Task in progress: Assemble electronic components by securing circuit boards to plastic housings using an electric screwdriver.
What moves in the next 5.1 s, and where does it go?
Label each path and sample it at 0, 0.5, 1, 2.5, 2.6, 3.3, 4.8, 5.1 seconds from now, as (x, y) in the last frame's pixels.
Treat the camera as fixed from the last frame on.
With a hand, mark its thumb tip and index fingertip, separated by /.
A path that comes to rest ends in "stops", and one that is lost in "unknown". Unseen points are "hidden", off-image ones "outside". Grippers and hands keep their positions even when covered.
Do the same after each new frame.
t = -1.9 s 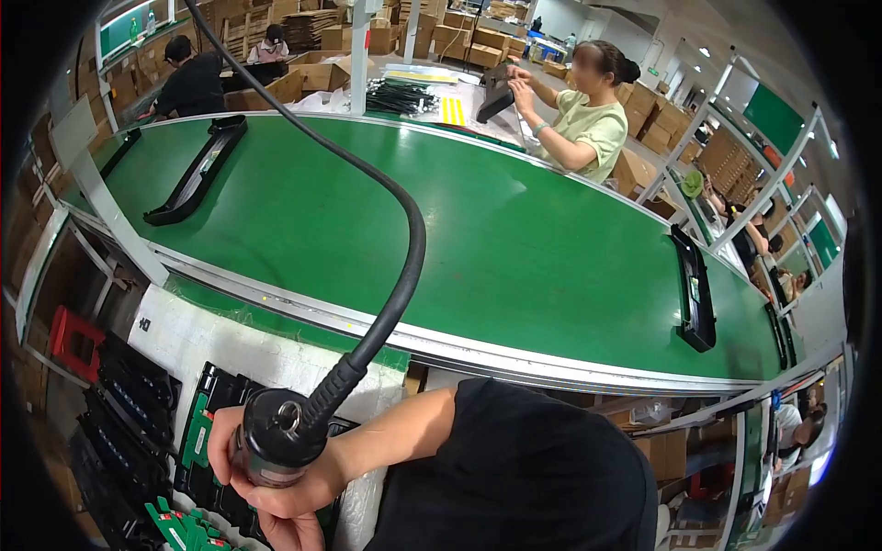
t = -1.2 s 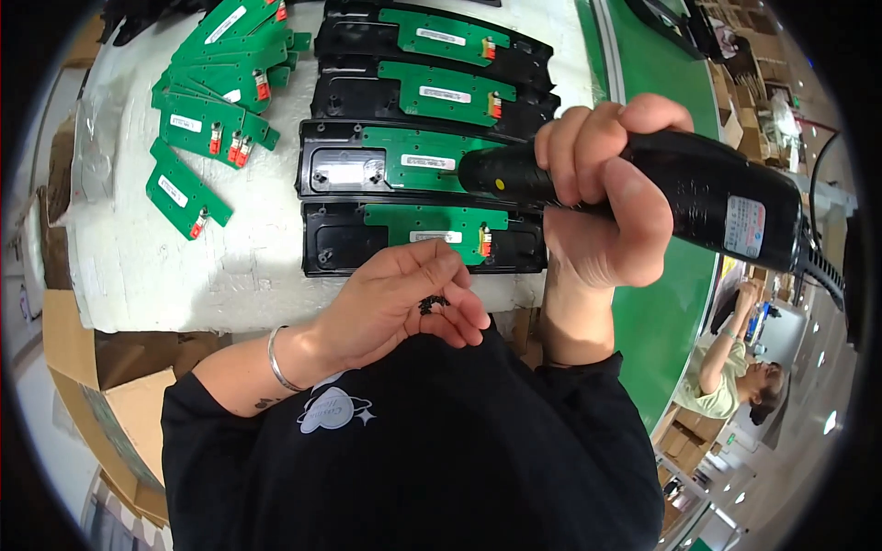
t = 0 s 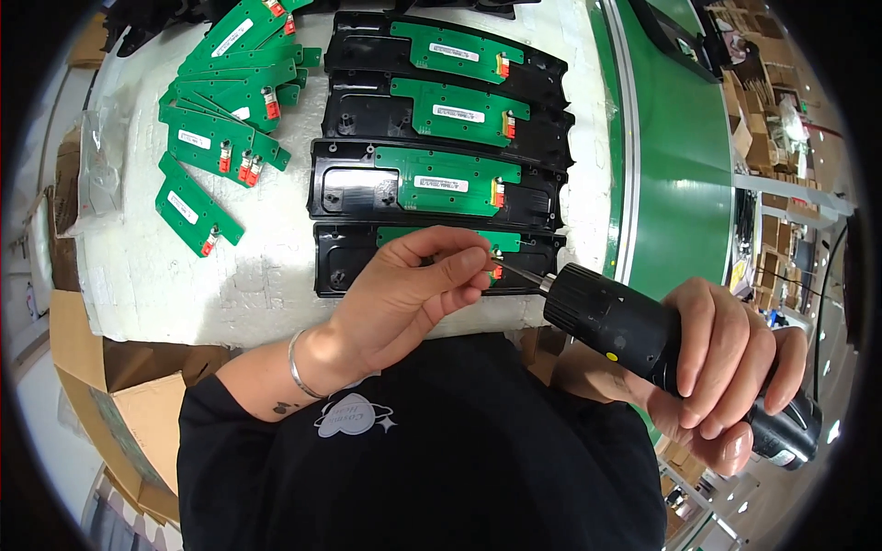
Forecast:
black electric screwdriver: (675, 358) (663, 380) (664, 245) (669, 275) (680, 296) (637, 329) (709, 435) (686, 420)
left hand: (467, 247)/(484, 239) (471, 246)/(488, 262) (476, 294)/(504, 295) (449, 268)/(472, 265) (448, 262)/(470, 259) (466, 296)/(498, 283) (396, 249)/(410, 224) (403, 233)/(426, 206)
right hand: (731, 445)/(766, 405) (692, 472)/(744, 431) (641, 229)/(670, 171) (674, 268)/(703, 212) (696, 324)/(741, 278) (665, 371)/(718, 318) (645, 481)/(697, 440) (639, 461)/(678, 419)

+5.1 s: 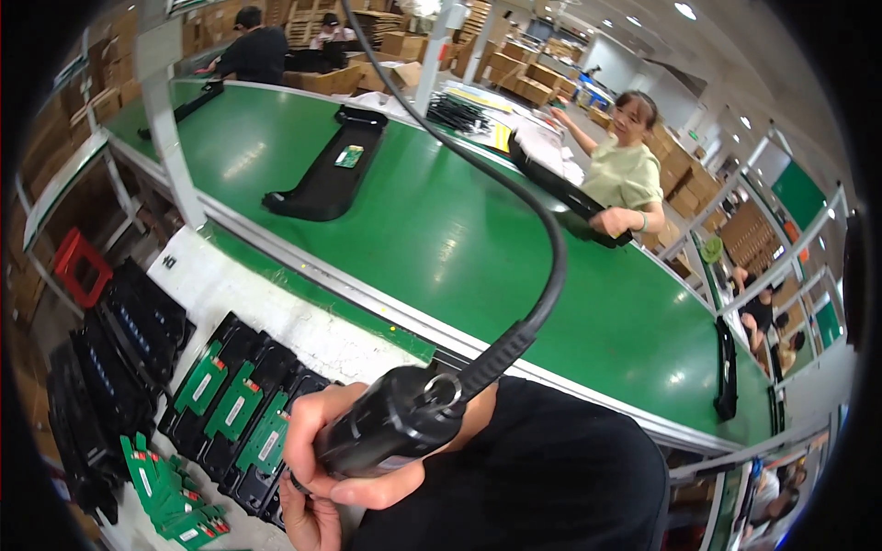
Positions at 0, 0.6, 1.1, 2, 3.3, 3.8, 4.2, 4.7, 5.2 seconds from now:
black electric screwdriver: (379, 427) (357, 396) (342, 384) (305, 395) (296, 432) (309, 446) (321, 439) (337, 435) (345, 456)
handful of small black screws: hidden (336, 506) hidden hidden hidden (335, 478) (333, 482) (334, 489) (341, 495)
left hand: (283, 483)/(283, 457) (317, 489)/(336, 469) (304, 485)/(315, 482) (303, 451)/(318, 455) (295, 454)/(304, 445) (299, 457)/(324, 446) (302, 461)/(316, 440) (311, 467)/(314, 452) (318, 468)/(333, 457)
right hand: (341, 498)/(307, 471) (319, 462)/(295, 430) (311, 443)/(294, 416) (320, 394)/(273, 365) (312, 445)/(272, 411) (324, 455)/(290, 423) (335, 444)/(303, 412) (360, 450)/(329, 407) (377, 480)/(342, 450)

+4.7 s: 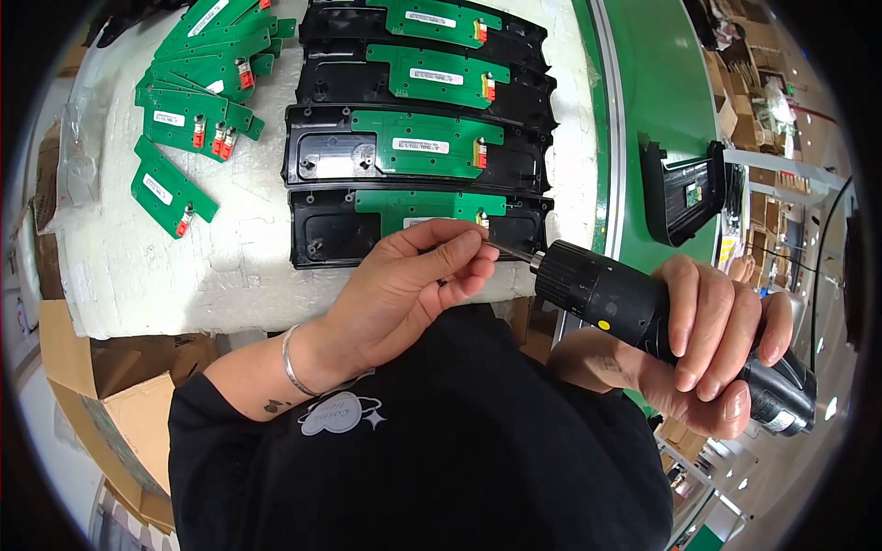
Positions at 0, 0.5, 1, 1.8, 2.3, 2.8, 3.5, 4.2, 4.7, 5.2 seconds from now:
black electric screwdriver: (668, 324) (651, 352) (640, 250) (637, 230) (703, 318) (678, 363) (676, 236) (693, 331) (661, 352) (630, 303)
handful of small black screws: (442, 282) (440, 297) (448, 314) hidden hidden (451, 286) hidden hidden (463, 287) (454, 328)
left hand: (459, 234)/(483, 227) (466, 247)/(494, 260) (458, 278)/(489, 293) (446, 253)/(464, 248) (430, 227)/(446, 214) (455, 243)/(486, 251) (461, 229)/(476, 237) (478, 249)/(496, 242) (473, 239)/(495, 259) (472, 292)/(494, 308)
right hand: (730, 404)/(769, 354) (690, 433)/(738, 393) (629, 258)/(661, 203) (595, 226)/(605, 155) (719, 382)/(774, 324) (682, 452)/(739, 408) (665, 232)/(678, 184) (715, 419)/(762, 370) (695, 444)/(745, 392) (629, 330)/(672, 271)

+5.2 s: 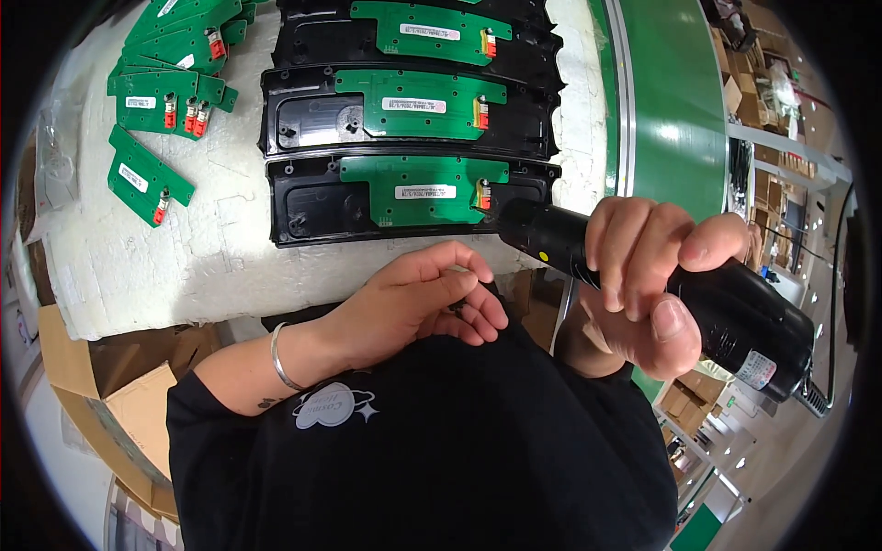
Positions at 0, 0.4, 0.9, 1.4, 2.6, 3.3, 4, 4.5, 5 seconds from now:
black electric screwdriver: (661, 287) (651, 290) (661, 359) (640, 341) (638, 378) (561, 306) (550, 332) (502, 335) (619, 407)
handful of small black screws: (456, 306) (453, 302) (448, 298) (444, 294) hidden (401, 315) (373, 279) (344, 273) (382, 285)
left hand: (475, 267)/(499, 283) (471, 279)/(482, 279) (450, 252)/(466, 255) (445, 240)/(490, 254) (414, 248)/(437, 243) (408, 275)/(447, 275) (409, 282)/(425, 280) (386, 277)/(400, 263) (385, 249)/(407, 249)
right hand: (658, 317)/(709, 252) (610, 315)/(666, 259) (691, 458)/(743, 420) (653, 428)/(719, 370) (671, 511)/(737, 463) (562, 356)/(607, 254) (513, 370)/(582, 288) (437, 352)/(496, 270) (620, 542)/(710, 503)

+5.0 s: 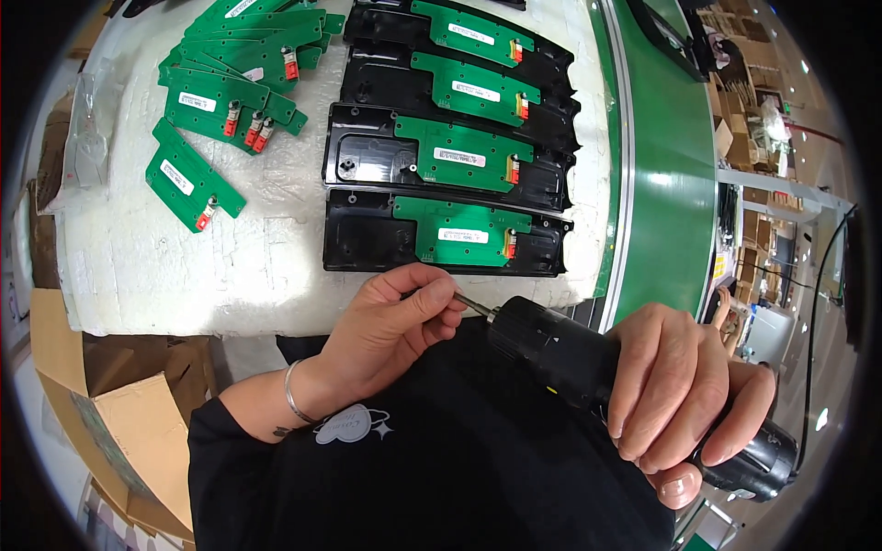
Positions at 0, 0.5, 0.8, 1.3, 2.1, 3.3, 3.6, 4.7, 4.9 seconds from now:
black electric screwdriver: (641, 393) (656, 310) (633, 249) (632, 292) (684, 348) (754, 281) (654, 236) (697, 259) (820, 382)
handful of small black screws: (425, 314) (460, 326) (448, 330) hidden hidden hidden hidden hidden hidden
left hand: (435, 281)/(452, 283) (460, 285)/(496, 283) (454, 297)/(480, 308) (421, 297)/(432, 299) (393, 262)/(425, 241) (435, 259)/(447, 274) (483, 257)/(493, 268) (458, 274)/(466, 259) (433, 255)/(447, 257)
right hand: (655, 496)/(718, 451) (662, 373)/(708, 313) (631, 276)/(662, 207) (506, 259)/(538, 231) (670, 374)/(712, 310) (650, 280)/(670, 228) (708, 259)/(730, 186) (558, 239)/(600, 197) (707, 402)/(756, 365)

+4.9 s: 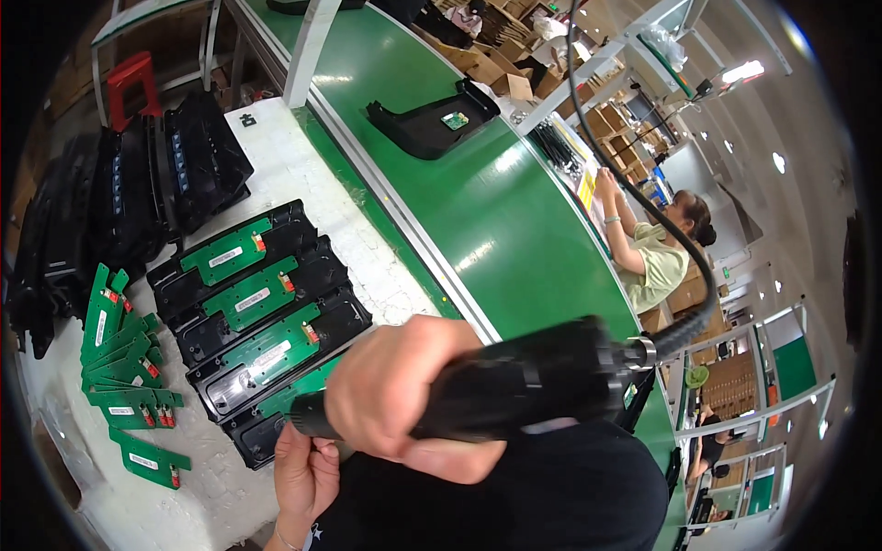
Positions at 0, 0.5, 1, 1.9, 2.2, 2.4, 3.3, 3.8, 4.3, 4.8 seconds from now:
black electric screwdriver: (462, 393) (370, 444) (276, 416) (265, 404) (411, 196) (415, 213) (367, 233) stops
handful of small black screws: hidden hidden hidden (339, 407) (216, 457) hidden hidden hidden hidden hidden
black housing with green circuit board: (287, 413) (287, 413) (287, 413) (287, 413) (287, 413) (287, 413) (287, 413) (286, 349) (298, 359) (309, 367)
black housing with green circuit board: (259, 300) (259, 300) (259, 300) (259, 300) (259, 300) (259, 300) (259, 300) (259, 300) (249, 294) (226, 270)
left hand: (298, 424)/(307, 419) (297, 424)/(314, 425) (335, 411)/(354, 404) (325, 378)/(340, 371) (189, 427)/(207, 422) unknown
right hand: (398, 453)/(396, 415) (470, 492)/(464, 445) (276, 425)/(240, 379) (257, 412)/(202, 364) (387, 184)/(380, 168) (395, 203)/(393, 196) (350, 405)/(329, 385) (322, 367)/(290, 317) (282, 300)/(253, 269) (256, 289)/(227, 237)

